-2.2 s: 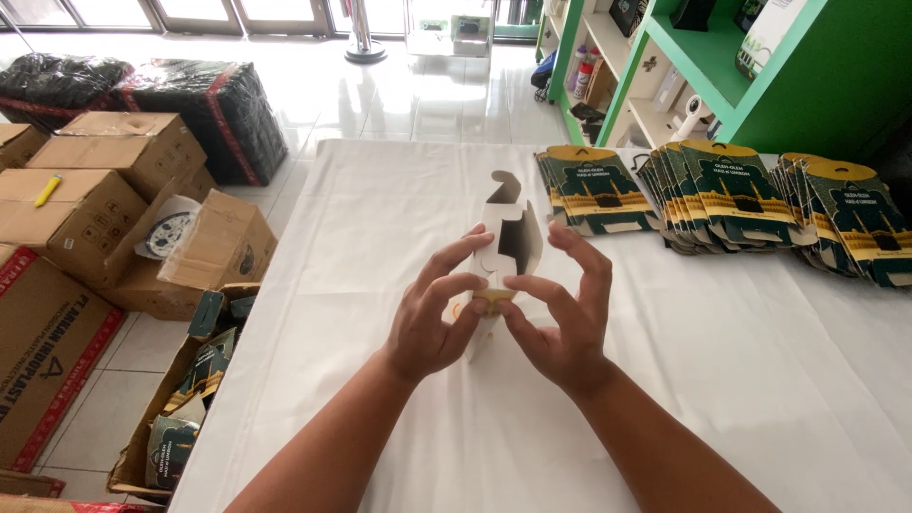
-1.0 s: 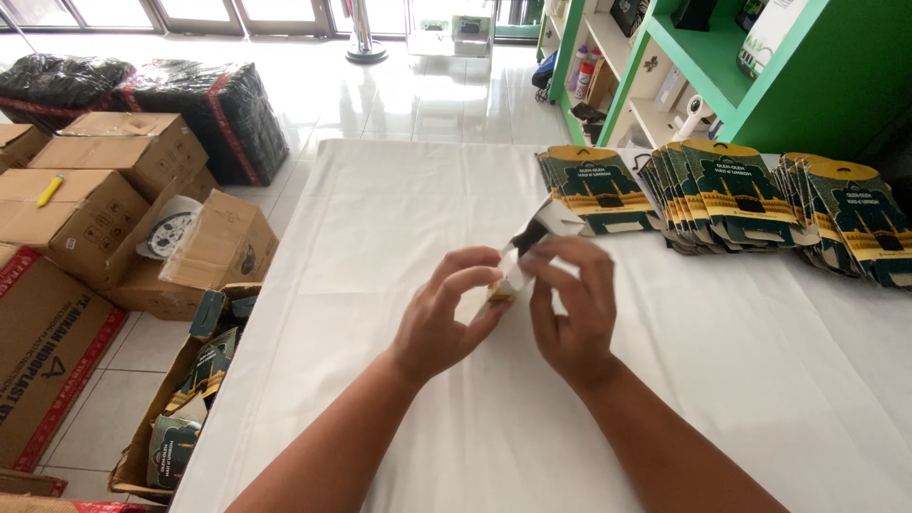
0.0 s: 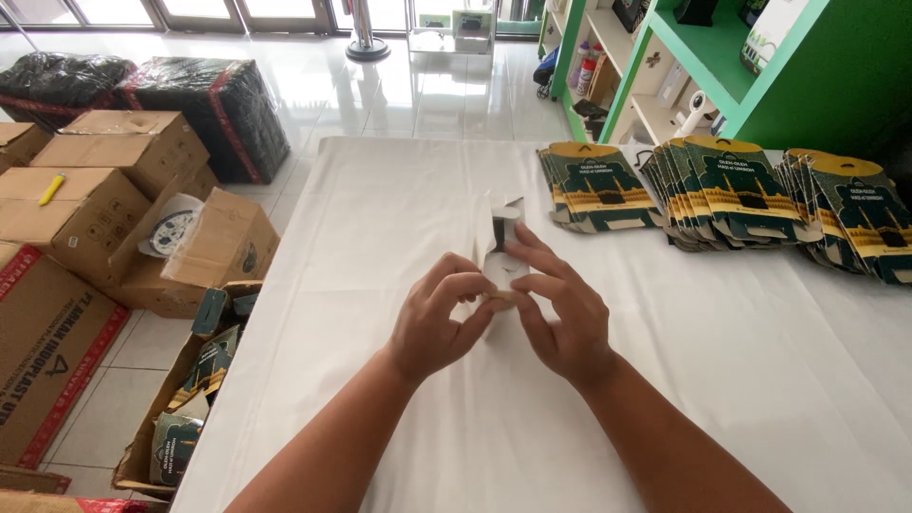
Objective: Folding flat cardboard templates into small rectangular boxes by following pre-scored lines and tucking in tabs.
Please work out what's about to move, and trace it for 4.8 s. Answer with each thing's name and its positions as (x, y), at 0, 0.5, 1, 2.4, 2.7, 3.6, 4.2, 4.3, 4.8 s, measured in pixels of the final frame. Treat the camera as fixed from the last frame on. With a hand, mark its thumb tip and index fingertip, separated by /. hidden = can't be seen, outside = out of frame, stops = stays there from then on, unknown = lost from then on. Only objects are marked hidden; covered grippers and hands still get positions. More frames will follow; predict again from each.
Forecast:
left hand: (499, 299)/(494, 288) (498, 298)/(489, 288) (504, 296)/(465, 266) (492, 287)/(489, 264) (505, 294)/(473, 290) (504, 293)/(470, 295) (477, 284)/(491, 274) (484, 286)/(490, 276) (495, 290)/(500, 276)
right hand: (507, 293)/(511, 286) (503, 295)/(505, 286) (503, 331)/(479, 285) (506, 272)/(513, 265) (506, 270)/(510, 270) (506, 276)/(515, 286) (515, 281)/(499, 254) (508, 282)/(498, 256) (507, 278)/(509, 267)

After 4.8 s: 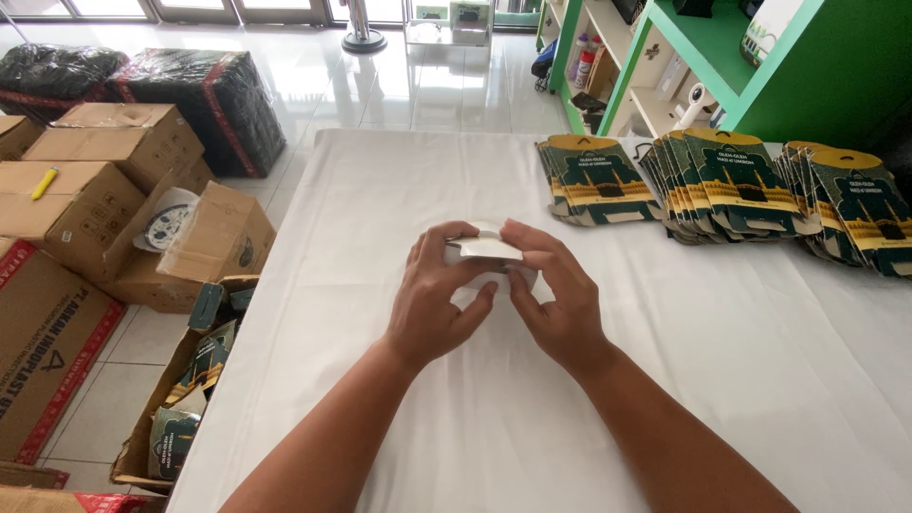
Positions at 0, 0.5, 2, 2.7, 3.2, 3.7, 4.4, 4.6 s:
white and gold cardboard gift box: (484, 256) (482, 253) (485, 243) (503, 251) (510, 263) (515, 265) (509, 263) (505, 261)
left hand: (493, 283)/(498, 269) (487, 270)/(478, 265) (453, 252)/(446, 216) (517, 361)/(495, 241) (511, 327)/(509, 278) (508, 326)/(506, 281) (510, 318)/(497, 270) (512, 311)/(495, 264)
right hand: (505, 271)/(507, 260) (491, 289)/(495, 258) (511, 269)/(546, 217) (479, 309)/(519, 246) (542, 268)/(541, 226) (530, 270)/(544, 234) (518, 268)/(536, 220) (508, 277)/(538, 214)

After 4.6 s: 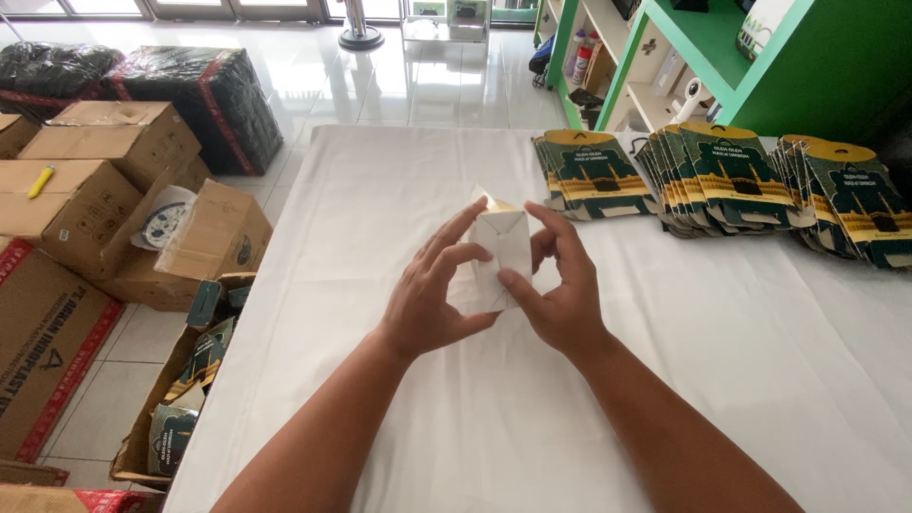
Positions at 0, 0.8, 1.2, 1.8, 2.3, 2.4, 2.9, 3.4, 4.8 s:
white and gold cardboard gift box: (500, 255) (492, 258) (488, 260) (491, 259) (491, 212) (493, 214) (498, 268) (475, 256) (477, 260)
left hand: (508, 306)/(490, 258) (484, 284)/(465, 239) (478, 288)/(468, 241) (478, 274)/(461, 227) (459, 242)/(421, 216) (467, 247)/(392, 195) (511, 310)/(462, 203) (495, 281)/(438, 204) (456, 258)/(450, 204)
right hand: (504, 271)/(533, 209) (501, 281)/(522, 211) (497, 283)/(512, 235) (504, 280)/(544, 223) (519, 247)/(554, 206) (526, 236)/(571, 196) (505, 294)/(532, 228) (530, 259)/(558, 213) (513, 259)/(511, 244)

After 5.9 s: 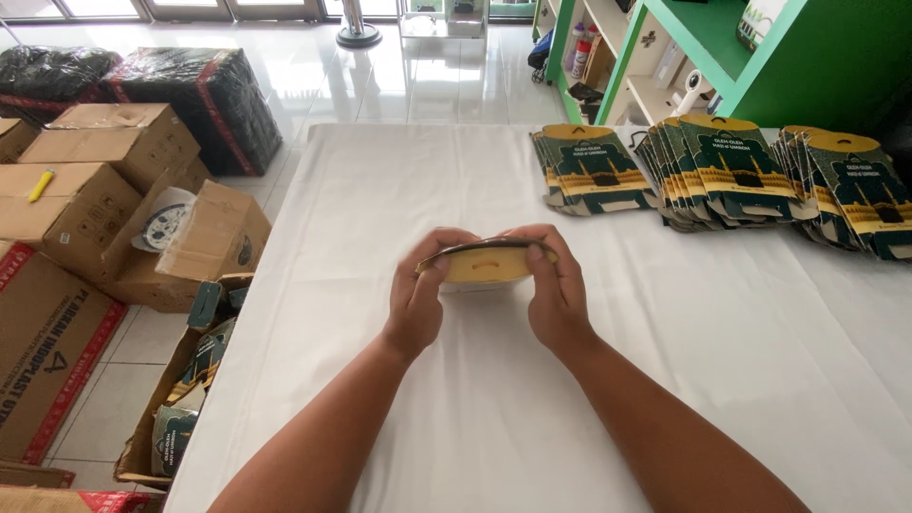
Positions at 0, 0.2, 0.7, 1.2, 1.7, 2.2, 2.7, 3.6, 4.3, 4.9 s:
white and gold cardboard gift box: (486, 264) (486, 264) (486, 279) (482, 280) (491, 258) (485, 267) (493, 276) (497, 252) (388, 230) (172, 416)
left hand: (441, 262)/(477, 244) (436, 259)/(478, 244) (441, 266)/(448, 224) (451, 273)/(442, 272) (465, 248)/(466, 244) (446, 255)/(457, 238) (445, 264)/(480, 267) (498, 295)/(469, 240) (368, 261)/(334, 228) (89, 355)/(77, 355)
right hand: (539, 240)/(505, 240) (541, 242)/(505, 242) (513, 267)/(540, 217) (497, 298)/(513, 278) (511, 254)/(516, 234) (512, 261)/(497, 247) (541, 252)/(505, 257) (512, 239)/(521, 233) (515, 256)/(516, 228) (512, 262)/(501, 244)

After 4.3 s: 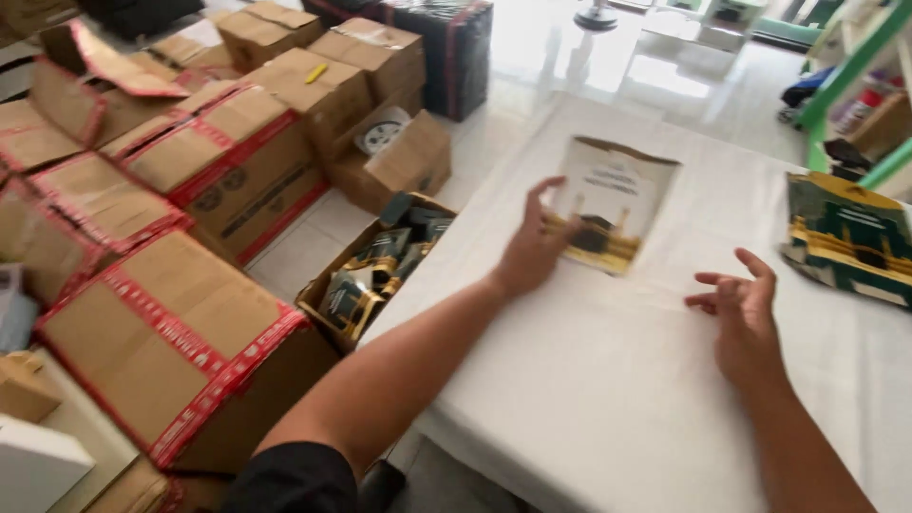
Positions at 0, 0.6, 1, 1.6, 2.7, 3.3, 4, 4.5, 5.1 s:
white and gold cardboard gift box: (610, 204) (370, 274) hidden hidden hidden hidden hidden hidden hidden
green and gold cardboard box template: outside outside outside outside outside (741, 244) (740, 235) (757, 244) (761, 259)
left hand: (578, 223)/(560, 183) (349, 204)/(334, 201) (505, 192)/(502, 174) (682, 279)/(694, 263) (663, 205)/(677, 214) (687, 238)/(695, 229) (730, 330)/(693, 194) (730, 312)/(714, 201) (711, 281)/(720, 260)
right hand: (730, 281)/(736, 256) (731, 285)/(715, 264) (723, 282)/(711, 258) (700, 255)/(699, 261) outside (830, 283)/(782, 263) (727, 286)/(728, 221) (747, 293)/(780, 257) (743, 298)/(753, 264)

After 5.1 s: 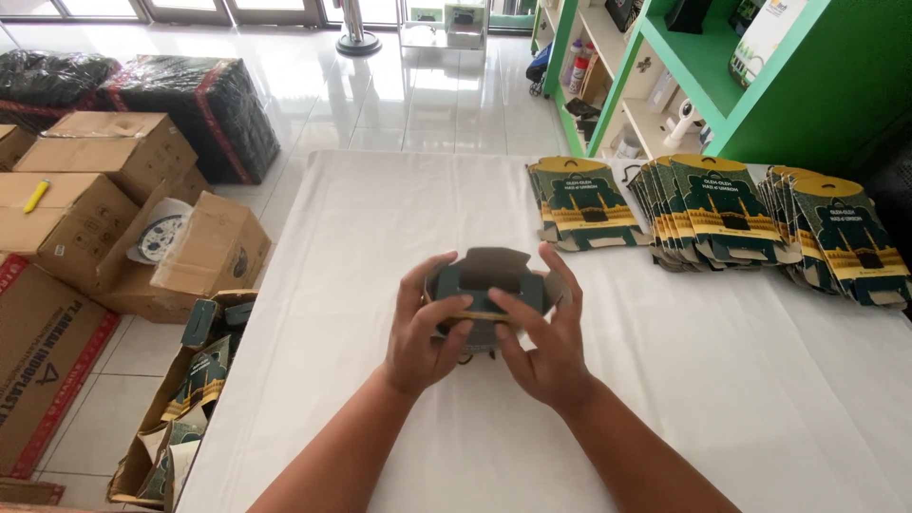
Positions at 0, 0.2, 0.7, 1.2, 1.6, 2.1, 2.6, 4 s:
green and gold cardboard box template: (487, 299) (487, 298) (486, 299) (491, 285) (494, 286) (497, 290) (493, 289) (515, 282)
left hand: (470, 325)/(467, 303) (464, 321)/(458, 298) (454, 315)/(453, 303) (479, 331)/(485, 297) (475, 334)/(474, 299) (479, 338)/(478, 331) (481, 332)/(477, 327) (500, 328)/(482, 304)
right hand: (501, 325)/(492, 296) (505, 322)/(487, 304) (530, 317)/(510, 296) (486, 346)/(503, 325) (490, 331)/(501, 307) (488, 335)/(490, 326) (492, 335)/(509, 322) (514, 318)/(501, 303)

